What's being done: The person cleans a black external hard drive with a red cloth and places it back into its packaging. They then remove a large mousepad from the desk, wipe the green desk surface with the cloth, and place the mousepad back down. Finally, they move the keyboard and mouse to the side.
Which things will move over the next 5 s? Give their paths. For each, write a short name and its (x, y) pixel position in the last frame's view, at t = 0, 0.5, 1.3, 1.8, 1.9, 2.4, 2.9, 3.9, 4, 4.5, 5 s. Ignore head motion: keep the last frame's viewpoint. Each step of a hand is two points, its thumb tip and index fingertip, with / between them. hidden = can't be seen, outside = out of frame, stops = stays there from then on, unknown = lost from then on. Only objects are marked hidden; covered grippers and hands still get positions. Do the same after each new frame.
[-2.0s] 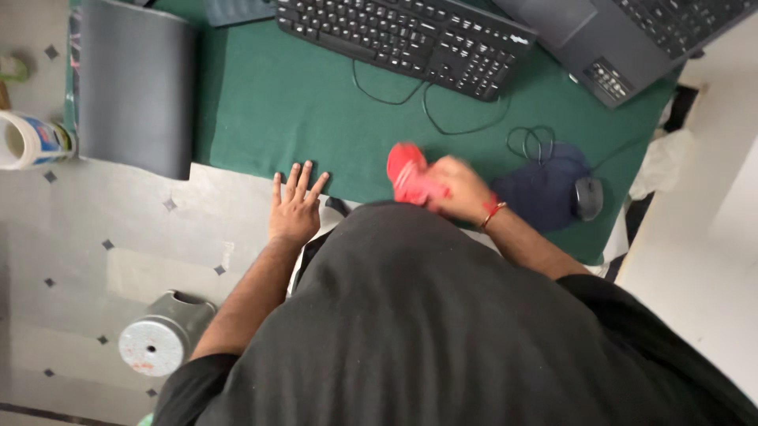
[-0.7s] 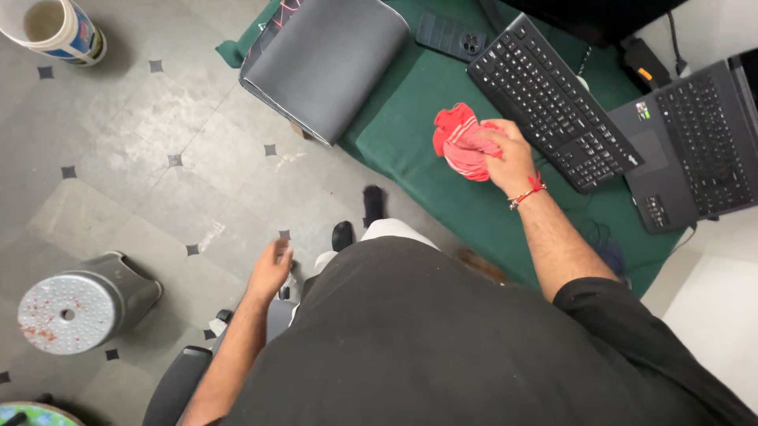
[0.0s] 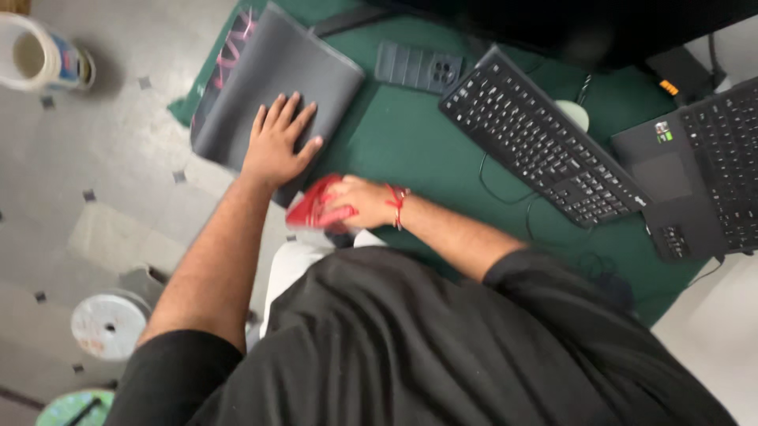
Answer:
red cloth: (317, 205) (314, 201) (410, 119) (328, 174) (356, 127) (315, 186) (538, 303) (519, 314) (488, 275) (522, 321) (516, 376)
left hand: (319, 145)/(313, 108) (314, 151)/(312, 118) (306, 144)/(309, 113) (305, 140)/(310, 111) (306, 140)/(311, 112) (306, 145)/(311, 117) (309, 140)/(313, 113) (334, 153)/(318, 105) (337, 155)/(329, 105) (337, 155)/(341, 110) (339, 156)/(343, 110)
right hand: (337, 207)/(324, 210) (328, 215)/(316, 197) (396, 138)/(410, 121) (331, 198)/(328, 175) (338, 168)/(342, 143) (320, 209)/(313, 183) (515, 305)/(537, 297) (499, 319)/(499, 304) (470, 290)/(469, 274) (500, 323)/(497, 310) (509, 366)/(524, 355)

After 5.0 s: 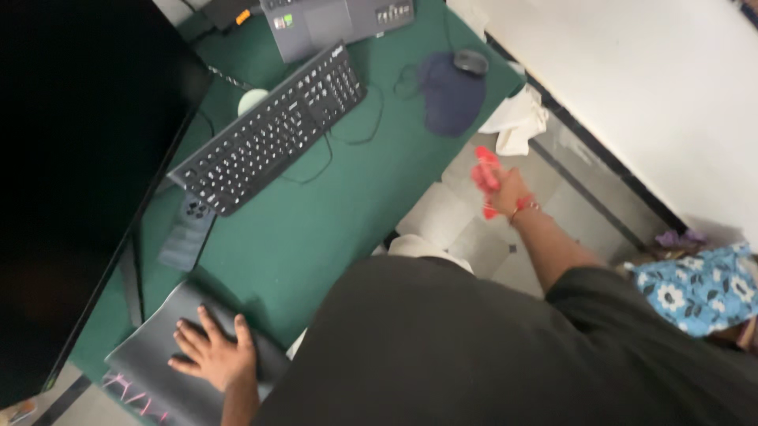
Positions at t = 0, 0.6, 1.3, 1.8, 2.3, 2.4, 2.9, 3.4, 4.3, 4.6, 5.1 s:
red cloth: (487, 178) (463, 146) (547, 121) (520, 189) (435, 126) (417, 103) (411, 188) (433, 101) (391, 116) (389, 180) (378, 168)
left hand: (239, 317)/(198, 307) (312, 261)/(288, 244) (320, 262)/(294, 244) (316, 266)/(292, 247) (316, 267)/(293, 248) (314, 268)/(291, 248) (305, 291)/(289, 269) (306, 290)/(290, 268) (305, 279)/(283, 258) (302, 279)/(281, 258) (307, 284)/(284, 270)
right hand: (476, 183)/(469, 165) (474, 161)/(465, 154) (540, 122)/(531, 112) (513, 190)/(496, 170) (455, 140)/(444, 113) (437, 122)/(422, 96) (432, 197)/(413, 190) (447, 102)/(430, 84) (406, 143)/(386, 138) (402, 176)/(377, 164) (386, 164)/(374, 157)

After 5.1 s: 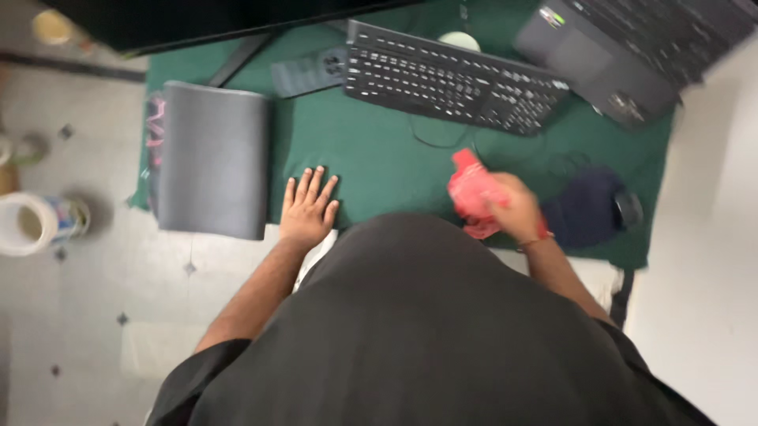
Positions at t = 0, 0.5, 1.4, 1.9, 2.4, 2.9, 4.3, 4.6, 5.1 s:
red cloth: (475, 194) (454, 202) (341, 202) (304, 164) (289, 229) (301, 187) (533, 183) (485, 248) (454, 240)
left hand: (335, 204)/(333, 177) (344, 254)/(328, 218) (280, 239)/(284, 221) (253, 178)/(251, 152) (250, 178)/(251, 152) (253, 176)/(252, 149) (353, 209)/(329, 177) (337, 209)/(317, 190) (325, 198)/(320, 194)
right hand: (484, 198)/(482, 184) (465, 202)/(458, 194) (323, 222)/(317, 208) (313, 171)/(302, 160) (276, 219)/(284, 212) (309, 205)/(300, 183) (539, 204)/(550, 178) (497, 257)/(490, 241) (454, 258)/(444, 239)

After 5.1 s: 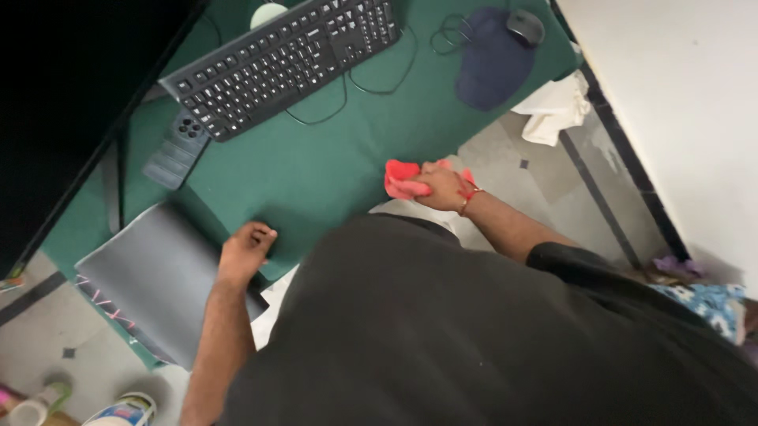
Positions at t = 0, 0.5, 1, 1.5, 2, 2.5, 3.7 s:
red cloth: (406, 180) (448, 155) (471, 137) (537, 94) (580, 68) (496, 40) (445, 71)
large gray-backed patterned mousepad: (166, 284) (166, 284) (166, 284) (166, 284) (166, 284) (174, 280) (230, 239)
left hand: (276, 235)/(271, 235) (271, 228)/(268, 228) (258, 225)/(255, 232) (269, 205)/(266, 216) (269, 212)/(262, 216) (176, 308)/(136, 338) (231, 258)/(196, 263)
right hand: (418, 195)/(397, 186) (464, 161)/(449, 145) (486, 151)/(467, 141) (559, 97)/(550, 82) (579, 67)/(568, 65) (505, 69)/(514, 27) (349, 185)/(336, 164)

